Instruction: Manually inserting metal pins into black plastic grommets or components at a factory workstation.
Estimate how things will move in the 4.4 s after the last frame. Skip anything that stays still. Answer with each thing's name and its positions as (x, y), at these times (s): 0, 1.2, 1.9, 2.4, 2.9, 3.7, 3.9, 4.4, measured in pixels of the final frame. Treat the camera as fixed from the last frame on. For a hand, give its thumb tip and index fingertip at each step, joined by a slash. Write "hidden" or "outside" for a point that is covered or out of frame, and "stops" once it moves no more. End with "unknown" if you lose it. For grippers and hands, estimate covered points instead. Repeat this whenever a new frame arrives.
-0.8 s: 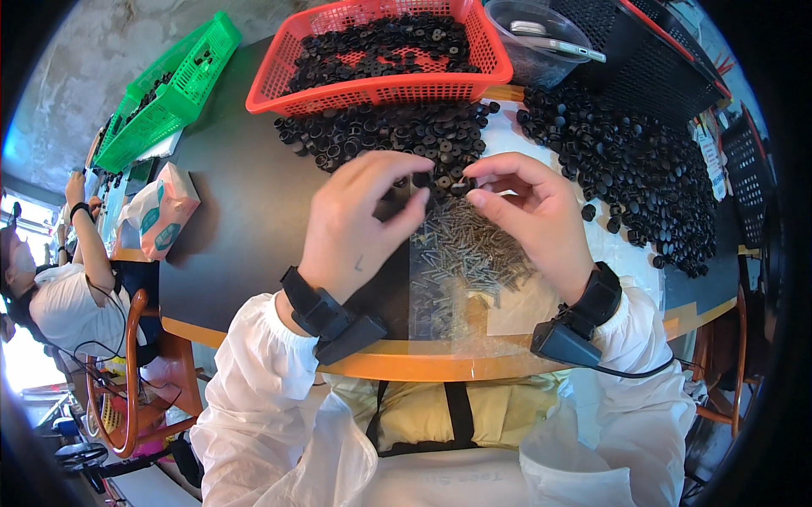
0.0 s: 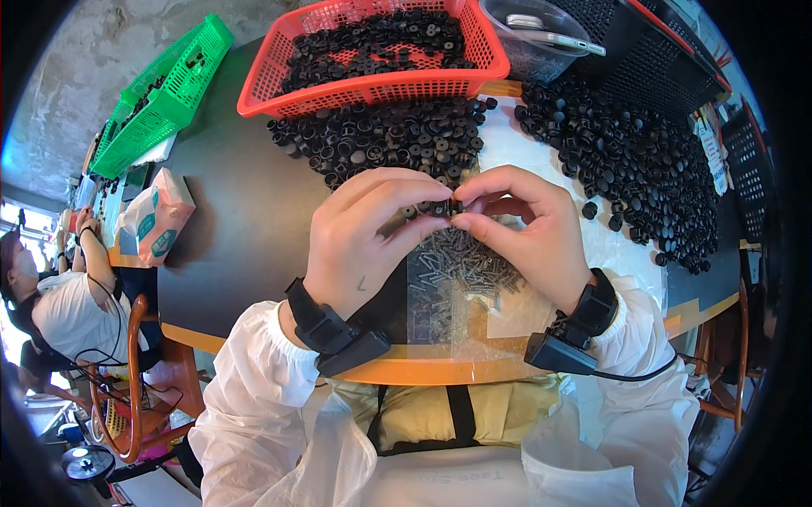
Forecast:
black plastic cap: (434, 208) (442, 211) (457, 245) (497, 145) hidden hidden hidden hidden
black plastic grommet with pin: (453, 207) (452, 208) (463, 242) (501, 145) hidden hidden hidden hidden
small metal pin: hidden hidden hidden hidden hidden hidden (429, 181) (448, 206)
left hand: (431, 221)/(434, 190) (442, 228)/(430, 193) (441, 244)/(458, 224) (434, 211)/(410, 157) (405, 215)/(416, 204) (418, 202)/(422, 187) (412, 191)/(418, 176) (434, 219)/(426, 194)
right hand: (462, 223)/(459, 196) (465, 221)/(455, 190) (467, 250)/(444, 229) (511, 162)/(503, 137) (507, 154)/(496, 133) (479, 201)/(463, 179) (475, 202)/(464, 174) (472, 214)/(456, 185)

